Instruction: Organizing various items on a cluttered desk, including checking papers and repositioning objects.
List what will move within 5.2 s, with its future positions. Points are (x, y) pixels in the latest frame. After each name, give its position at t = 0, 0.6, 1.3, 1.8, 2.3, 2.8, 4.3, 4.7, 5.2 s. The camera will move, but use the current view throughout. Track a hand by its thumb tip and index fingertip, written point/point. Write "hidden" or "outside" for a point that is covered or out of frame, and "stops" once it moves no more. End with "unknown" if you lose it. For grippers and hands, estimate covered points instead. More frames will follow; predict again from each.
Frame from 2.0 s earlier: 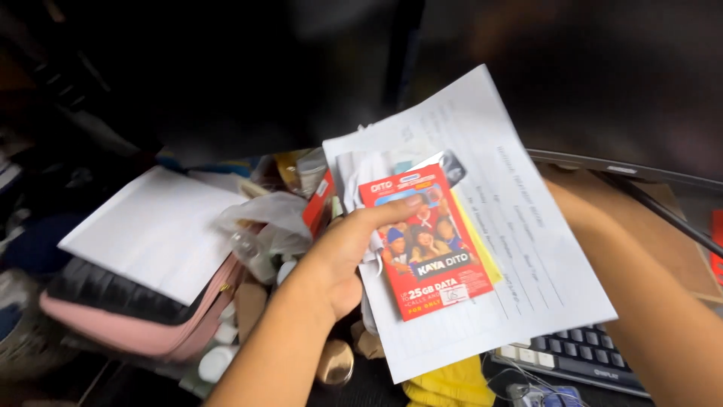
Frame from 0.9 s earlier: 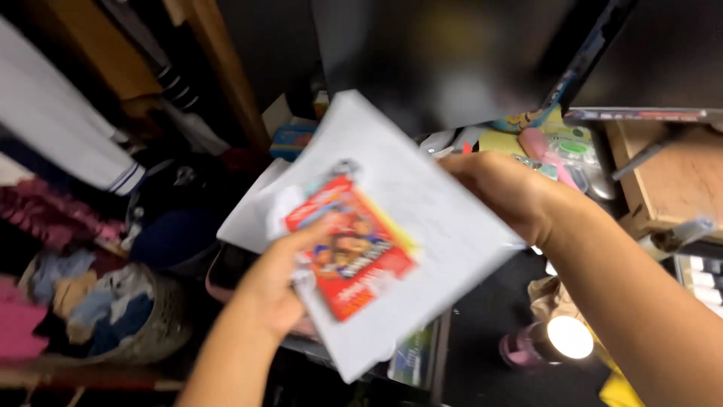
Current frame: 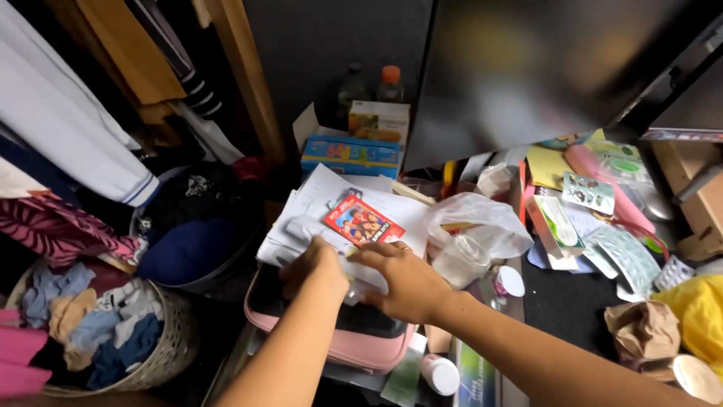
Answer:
stack of papers with red SIM pack: (350, 232) (380, 218) stops
blister pack of green capsules: (624, 254) (624, 254) (624, 254) (624, 254) (624, 254) (624, 254) outside outside (695, 195)
green and white medicine box: (556, 224) (556, 224) (556, 224) (556, 224) (556, 224) (556, 224) (563, 207) (604, 181) (597, 187)
left hand: (317, 233)/(291, 272) (335, 202)/(314, 176) (390, 184)/(394, 179) (400, 163)/(400, 162) (395, 152)/(396, 154) (356, 183)/(364, 170) (547, 215)/(567, 196) (603, 202)/(591, 158) (617, 206)/(571, 171)
right hand: (364, 300)/(352, 258) (385, 270)/(374, 244) (444, 229)/(433, 214) (461, 190)/(452, 181) (446, 183)/(438, 174) (425, 193)/(421, 179) outside/(712, 179) outside/(719, 189) (687, 184)/(675, 170)

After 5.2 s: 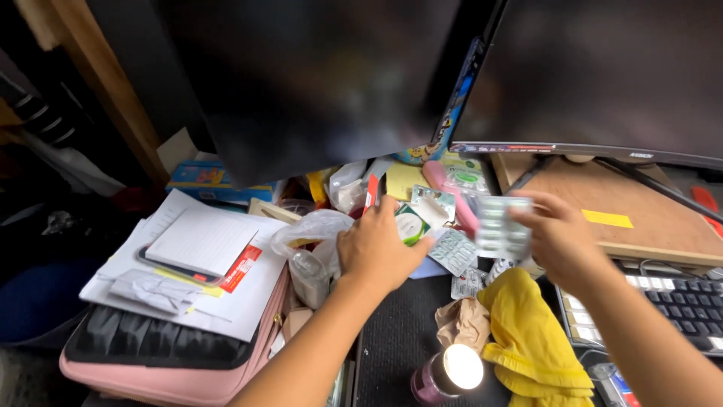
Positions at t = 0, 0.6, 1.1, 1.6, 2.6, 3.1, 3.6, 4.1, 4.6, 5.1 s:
blister pack of green capsules: (503, 227) (428, 242) stops
green and white medicine box: (416, 223) (440, 233) (442, 231) (446, 231) (455, 240) (454, 241) (446, 249) (416, 248) (379, 242) (391, 238)
blister pack of orange capsules: hidden (473, 293) (491, 235) (511, 198) (522, 206) (517, 198) (478, 227) (439, 256) (402, 283) (402, 283)
narrow blister strip of tablets: (499, 270) (499, 270) (499, 270) (499, 270) (499, 270) (499, 270) (486, 271) (474, 272) (463, 273) (477, 253)
left hand: (431, 242)/(395, 207) (451, 254)/(413, 217) (454, 252)/(418, 214) (454, 257)/(430, 211) (462, 267)/(450, 217) (461, 269)/(448, 215) (406, 185)/(460, 205) (368, 190)/(432, 206) (381, 211)/(377, 198) (367, 213)/(388, 193)
right hand: (518, 213)/(512, 199) (481, 307)/(474, 271) (483, 231)/(488, 215) (526, 209)/(533, 197) (533, 217)/(542, 208) (528, 216)/(533, 206) (478, 240)/(486, 210) (426, 285)/(427, 257) (456, 266)/(479, 268) (479, 266)/(487, 277)

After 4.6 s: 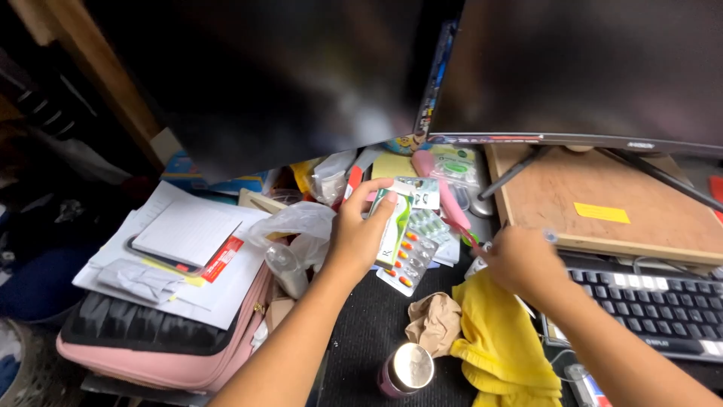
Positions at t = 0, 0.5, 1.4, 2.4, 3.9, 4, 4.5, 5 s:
green and white medicine box: (390, 227) (403, 223) (455, 227) (457, 292) (460, 266) (461, 267) (470, 280) (491, 259)
narrow blister strip of tablets: (479, 265) (493, 246) (518, 186) (496, 225) hidden hidden hidden hidden
left hand: (395, 196)/(393, 183) (382, 198)/(404, 179) (451, 194)/(483, 181) (459, 289)/(468, 235) (464, 251)/(461, 209) (464, 256)/(454, 212) (474, 266)/(478, 221) (488, 243)/(489, 213)
right hand: (473, 256)/(498, 261) (496, 259)/(505, 270) (527, 212)/(511, 222) (491, 247)/(501, 221) (505, 217)/(476, 212) (508, 217)/(478, 212) (501, 236)/(492, 229) (494, 255)/(491, 223)

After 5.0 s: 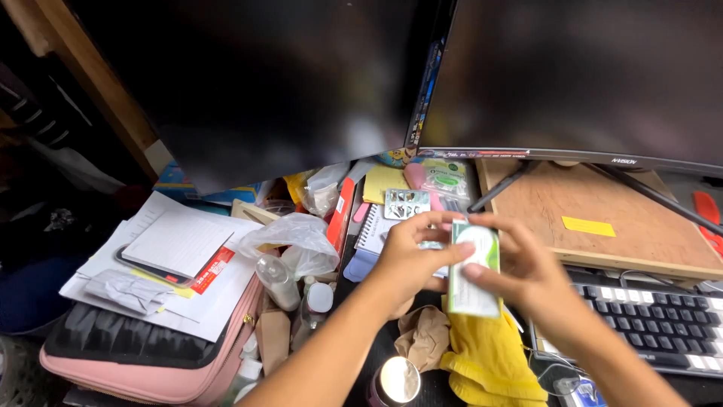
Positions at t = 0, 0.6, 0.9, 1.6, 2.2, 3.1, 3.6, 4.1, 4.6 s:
blister pack of green capsules: (409, 238) (409, 238) (416, 241) (431, 245) (431, 238) (436, 237) (424, 234) (438, 232) (440, 235)
green and white medicine box: (474, 269) (560, 224) (483, 259) (485, 277) (479, 259) (490, 248) (498, 250) (485, 249) (485, 241)
blister pack of orange capsules: hidden (405, 280) (449, 243) (457, 264) (452, 246) (469, 236) (480, 235) (465, 245) (464, 240)
left hand: (470, 254)/(470, 224) (407, 278)/(386, 248) (454, 232)/(453, 230) (416, 268)/(404, 233) (437, 251)/(439, 248) (431, 239)/(439, 224) (427, 245)/(425, 211) (454, 245)/(452, 231) (451, 229)/(453, 227)
right hand: (477, 265)/(473, 234) (571, 207)/(560, 188) (468, 242)/(461, 244) (488, 263)/(472, 258) (483, 245)/(468, 244) (503, 234)/(467, 226) (517, 238)/(481, 233) (502, 233)/(471, 233) (499, 227)/(471, 224)

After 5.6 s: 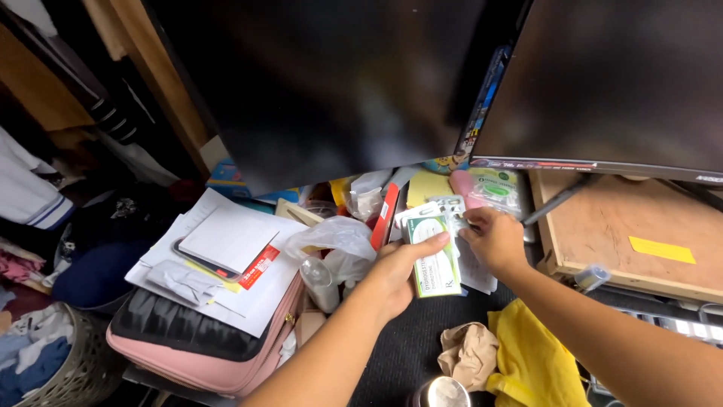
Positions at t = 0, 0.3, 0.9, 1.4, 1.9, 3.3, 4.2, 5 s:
blister pack of green capsules: (416, 215) (431, 218) (388, 219) (334, 212) (281, 189) hidden hidden hidden
green and white medicine box: (434, 257) (447, 264) (402, 268) (337, 266) (282, 247) (258, 155) (262, 163) (254, 165)
silver foil blister pack: (451, 208) (458, 215) hidden hidden (277, 199) hidden (221, 147) (205, 149)
left hand: (442, 239)/(445, 233) (457, 250)/(457, 240) (408, 253)/(416, 243) (336, 248)/(361, 244) (277, 224)/(311, 214) (244, 135)/(255, 140) (254, 184)/(251, 167) (242, 164)/(221, 139)
right hand: (460, 233)/(465, 214) (471, 228)/(467, 206) (445, 233)/(456, 225) (431, 219)/(455, 200) (359, 220)/(368, 211) (318, 185)/(321, 181) (347, 181)/(348, 181) (366, 189)/(363, 190)

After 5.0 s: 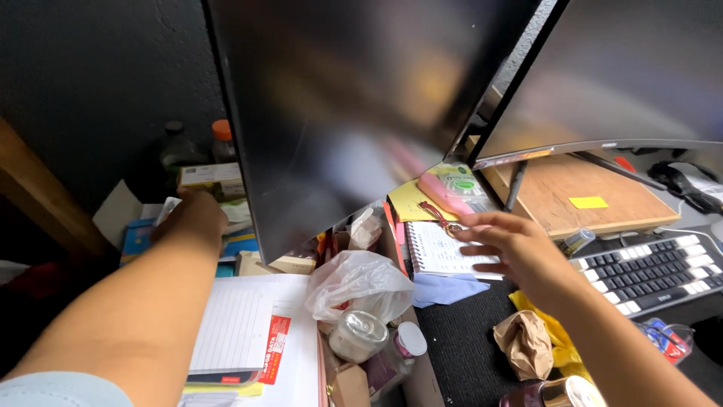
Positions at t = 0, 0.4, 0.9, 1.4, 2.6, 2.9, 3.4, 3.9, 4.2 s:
small spiral notebook: (445, 250) (445, 250) (416, 238) (432, 224) (405, 272) (402, 278) (393, 290) (411, 289) (367, 315)
pink wand with green ring: (447, 197) (447, 197) (447, 197) (447, 197) (496, 222) (488, 234) (501, 250) (542, 266) (513, 298)
clear zip bag with green label: (462, 183) (462, 183) (462, 183) (462, 183) (476, 220) (480, 230) (503, 268) (542, 241) (516, 266)
left hand: (220, 216)/(174, 188) (205, 224)/(164, 211) (322, 270)/(283, 247) (557, 279)/(494, 240) (461, 330)/(450, 307) (452, 330)/(433, 313) (445, 327)/(407, 307) (457, 336)/(444, 307) (393, 365)/(364, 332)
right hand: (479, 225)/(464, 226) (475, 234)/(462, 226) (449, 289)/(428, 271) (534, 251)/(521, 230) (453, 208)/(461, 184) (461, 226)/(464, 201) (479, 259)/(475, 220) (511, 230)/(480, 252) (479, 261)/(447, 279)

